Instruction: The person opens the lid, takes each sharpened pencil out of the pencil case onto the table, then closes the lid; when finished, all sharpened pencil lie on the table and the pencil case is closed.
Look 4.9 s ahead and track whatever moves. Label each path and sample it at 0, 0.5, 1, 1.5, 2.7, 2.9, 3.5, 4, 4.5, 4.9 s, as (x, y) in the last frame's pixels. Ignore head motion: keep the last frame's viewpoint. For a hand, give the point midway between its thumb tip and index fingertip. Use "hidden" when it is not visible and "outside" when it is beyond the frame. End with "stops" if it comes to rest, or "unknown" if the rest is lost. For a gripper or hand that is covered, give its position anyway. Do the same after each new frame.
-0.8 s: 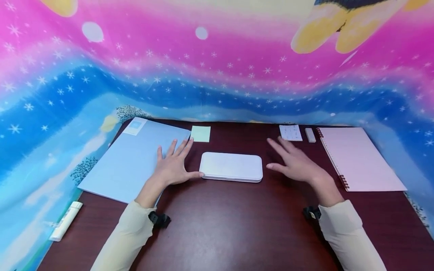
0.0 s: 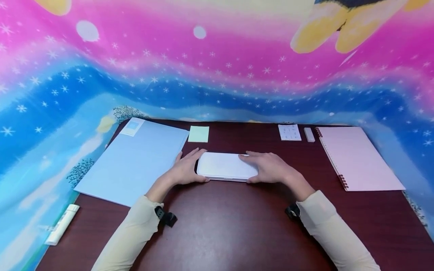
white pencil case: (228, 166) (228, 166) (229, 157) (228, 155) (227, 156) hidden hidden hidden (228, 155) (228, 155)
teal pencil with white eraser: hidden hidden hidden hidden hidden hidden (226, 162) (242, 158) (274, 156) (288, 157)
right hand: (238, 168) (240, 164) (244, 134) (242, 142) (241, 163) (239, 165) (241, 165) (259, 158) (287, 155) (302, 158)

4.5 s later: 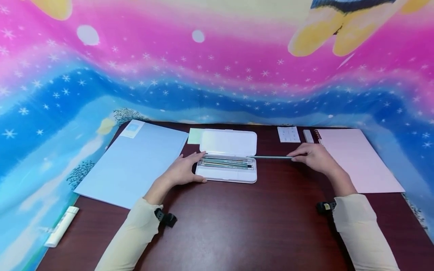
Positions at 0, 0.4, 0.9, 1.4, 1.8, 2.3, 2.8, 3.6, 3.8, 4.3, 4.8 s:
teal pencil with white eraser: (273, 157) (287, 159) stops
right hand: (286, 157) (301, 160) (302, 160) (300, 159) (299, 158) (298, 158) (294, 152) (238, 162) (237, 163) (234, 164) (232, 164)

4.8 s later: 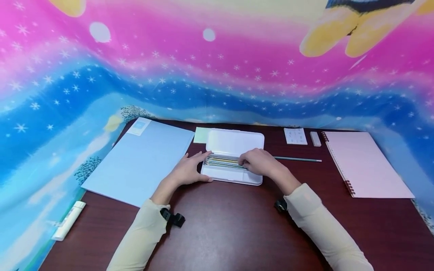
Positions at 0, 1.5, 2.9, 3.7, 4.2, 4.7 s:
teal pencil with white eraser: (229, 162) (261, 156) (294, 160) stops
right hand: (238, 164) (266, 157) (302, 162) (301, 162) (300, 163) (299, 159)

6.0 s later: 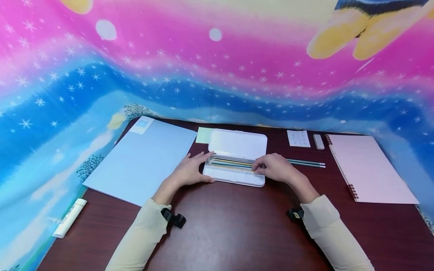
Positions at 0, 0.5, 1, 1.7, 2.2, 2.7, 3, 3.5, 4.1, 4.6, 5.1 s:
yellow pencil: (233, 169) (236, 167) (275, 161) (300, 164) stops
pink pencil: hidden hidden hidden hidden hidden hidden hidden (233, 167) (236, 166) (261, 157) (296, 162)
right hand: (250, 171) (253, 168) (290, 161) (317, 165) (315, 166) (312, 163) (291, 158) (251, 170) (254, 168) (278, 157) (310, 161)

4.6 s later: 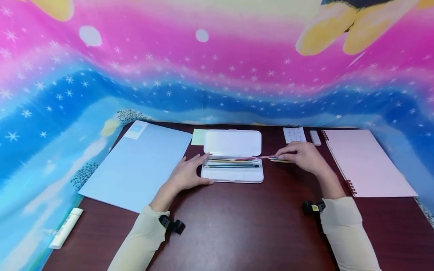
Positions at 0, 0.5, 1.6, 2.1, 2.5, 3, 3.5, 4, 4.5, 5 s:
pink pencil: (256, 157) (292, 161) (296, 163) stops
teal pencil with black end: (233, 166) (233, 166) (233, 166) (233, 166) (233, 166) (232, 166) (232, 165) (259, 156) (281, 157) (288, 160)
right hand: (274, 156) (306, 158) (313, 165) (302, 155) (258, 161) (246, 171) (249, 165) (274, 156) (297, 157) (305, 160)

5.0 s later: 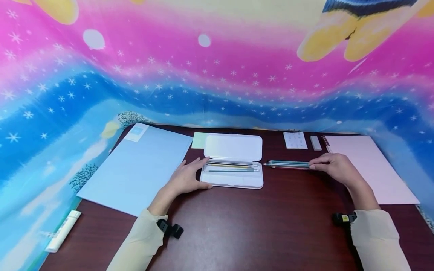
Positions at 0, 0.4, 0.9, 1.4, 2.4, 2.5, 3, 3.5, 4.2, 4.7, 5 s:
teal pencil with black end: (289, 165) (294, 169) (297, 170) stops
light teal pencil: (231, 170) (231, 170) (231, 170) (231, 170) (231, 170) (231, 170) (231, 171) (240, 167) (282, 162) (290, 168) (295, 172)
right hand: (305, 165) (309, 169) (312, 171) (302, 164) (252, 167) (249, 170) (248, 175) (257, 166) (297, 162) (308, 168) (312, 172)

